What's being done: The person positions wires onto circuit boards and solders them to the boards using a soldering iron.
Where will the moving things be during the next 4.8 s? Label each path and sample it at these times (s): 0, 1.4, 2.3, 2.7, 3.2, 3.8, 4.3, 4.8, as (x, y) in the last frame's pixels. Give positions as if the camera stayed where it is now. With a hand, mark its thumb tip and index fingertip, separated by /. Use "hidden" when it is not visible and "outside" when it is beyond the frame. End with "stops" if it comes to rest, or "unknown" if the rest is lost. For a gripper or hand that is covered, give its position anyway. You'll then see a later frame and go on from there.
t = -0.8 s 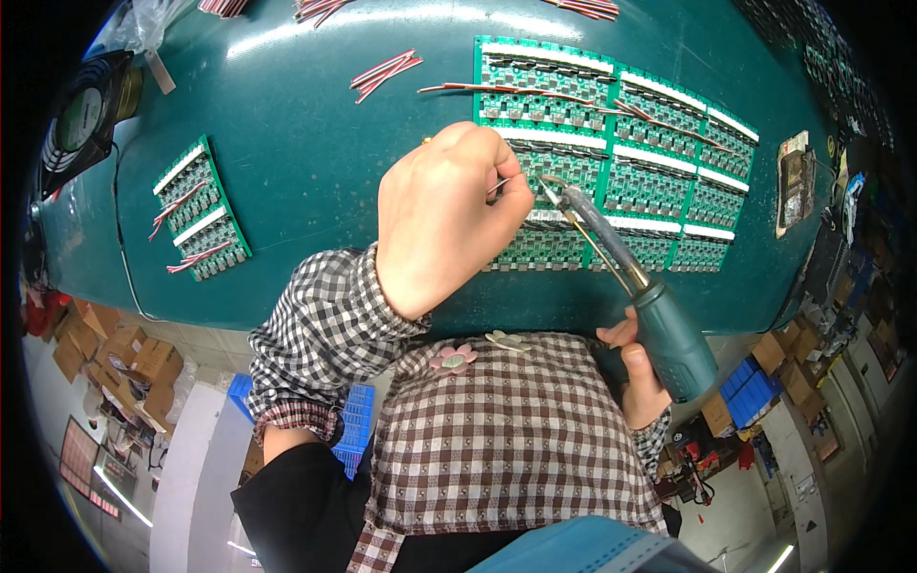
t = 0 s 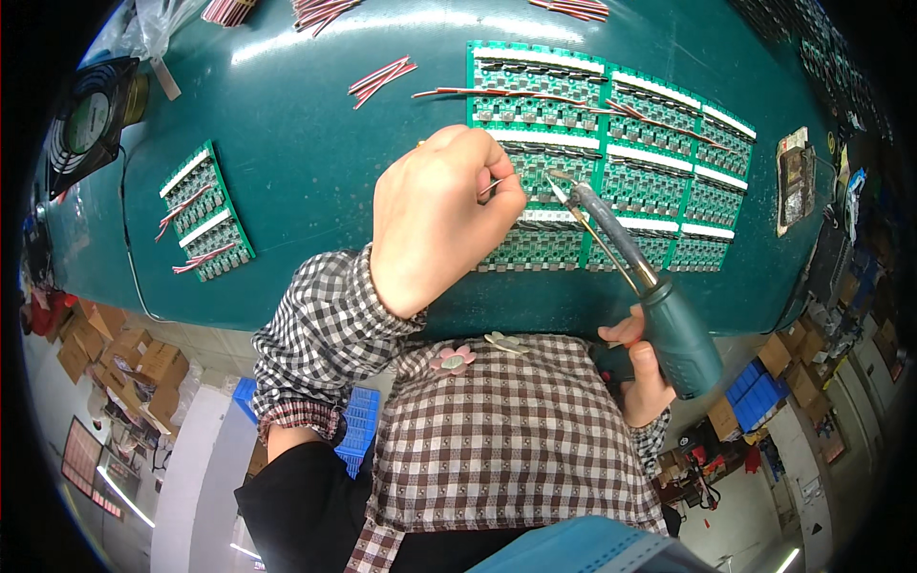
green soldering gun: (668, 318) (762, 300) (766, 295) (762, 287) (753, 286) (773, 289) stops
green circuit board panel: (534, 162) (527, 208) (525, 196) (501, 184) (506, 165) (516, 167) (524, 160) (536, 160)
short red and white wire: (490, 188) (493, 255) (519, 270) (474, 221) (465, 183) (491, 181) stops
left hand: (501, 183)/(494, 178) (440, 135)/(433, 73) (433, 143)/(416, 82) (463, 106)/(461, 61) (493, 68)/(475, 42) (343, 106)/(334, 94) (528, 276)/(564, 194) (467, 190)/(474, 151)
right hand: (637, 347)/(636, 302) (769, 319)/(754, 289) (770, 313)/(754, 283) (764, 307)/(747, 278) (757, 304)/(738, 277) (772, 316)/(747, 277) (769, 319)/(740, 277) (767, 321)/(741, 278)

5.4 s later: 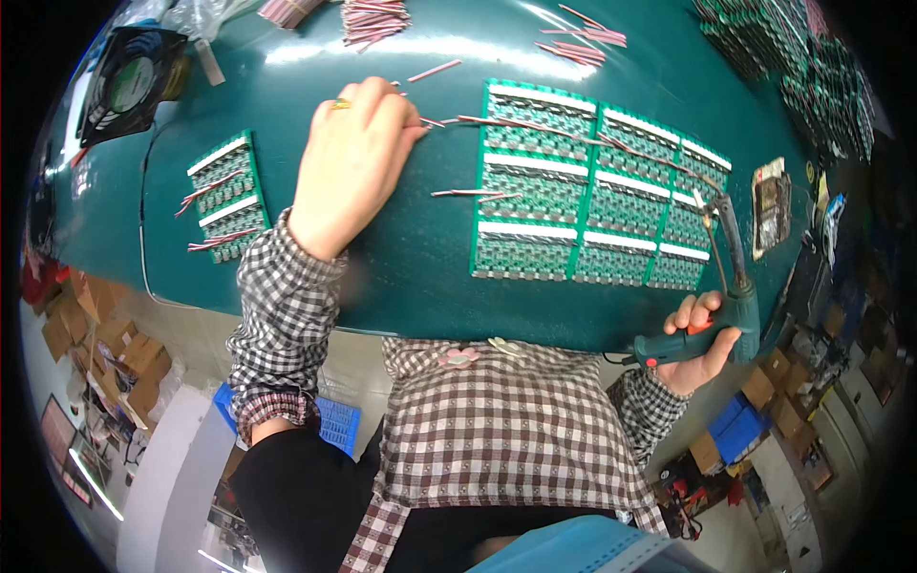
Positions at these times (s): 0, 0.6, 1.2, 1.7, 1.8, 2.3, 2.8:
green soldering gun: (738, 308) (733, 316) (713, 306) (689, 279) (693, 278) (717, 301) (679, 312)
short red and white wire: (426, 122) (490, 171) (555, 230) (616, 290) (616, 291) (567, 240) (516, 194)
left hand: (410, 131)/(404, 122) (425, 158)/(424, 155) (539, 230)/(545, 222) (574, 286)/(596, 284) (569, 291)/(594, 289) (515, 219)/(522, 210) (517, 196)/(512, 192)
right hand: (739, 336)/(710, 298) (733, 345)/(706, 305) (707, 340)/(686, 294) (634, 297)/(658, 257) (624, 290)/(658, 251) (695, 329)/(687, 277) (669, 342)/(650, 303)

